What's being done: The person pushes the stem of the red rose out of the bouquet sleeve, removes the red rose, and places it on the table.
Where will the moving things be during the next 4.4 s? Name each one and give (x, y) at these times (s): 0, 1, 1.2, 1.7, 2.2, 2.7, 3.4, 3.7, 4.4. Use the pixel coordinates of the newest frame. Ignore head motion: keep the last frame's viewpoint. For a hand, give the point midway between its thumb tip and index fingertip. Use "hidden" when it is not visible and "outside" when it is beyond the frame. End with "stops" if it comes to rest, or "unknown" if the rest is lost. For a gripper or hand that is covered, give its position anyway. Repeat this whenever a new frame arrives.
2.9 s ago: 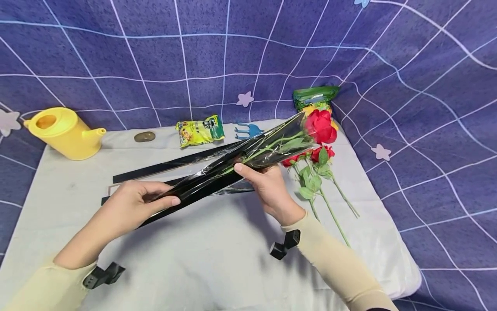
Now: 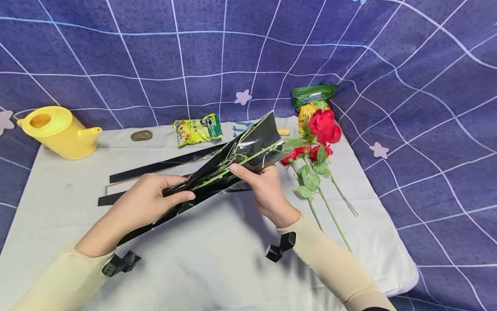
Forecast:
red rose with long stem: (272, 148) (247, 160) (246, 162) (247, 166) (267, 162) (303, 147) (298, 185) (288, 192) (290, 193)
black bouquet sleeve: (208, 180) (186, 191) (186, 193) (185, 195) (183, 209) (192, 223) (194, 218) stops
left hand: (190, 190) (158, 210) (159, 211) (158, 215) (149, 225) (159, 232) (174, 223) (178, 211) (177, 207)
right hand: (231, 161) (264, 162) (262, 161) (263, 158) (285, 149) (320, 131) (289, 158) (277, 170) (278, 170)

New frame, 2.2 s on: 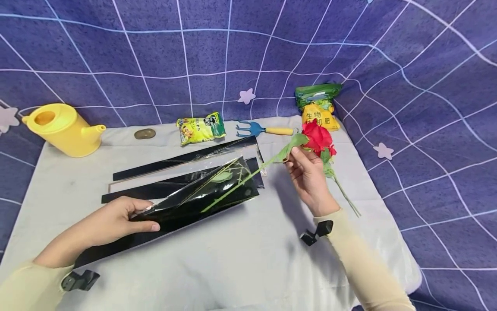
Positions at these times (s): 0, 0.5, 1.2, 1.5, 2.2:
red rose with long stem: (270, 162) (308, 147) (302, 186) (291, 192) (293, 193)
black bouquet sleeve: (186, 208) (195, 222) (196, 217) stops
left hand: (152, 224) (163, 231) (177, 222) (181, 210) (180, 206)
right hand: (289, 149) (324, 131) (293, 158) (280, 169) (281, 170)

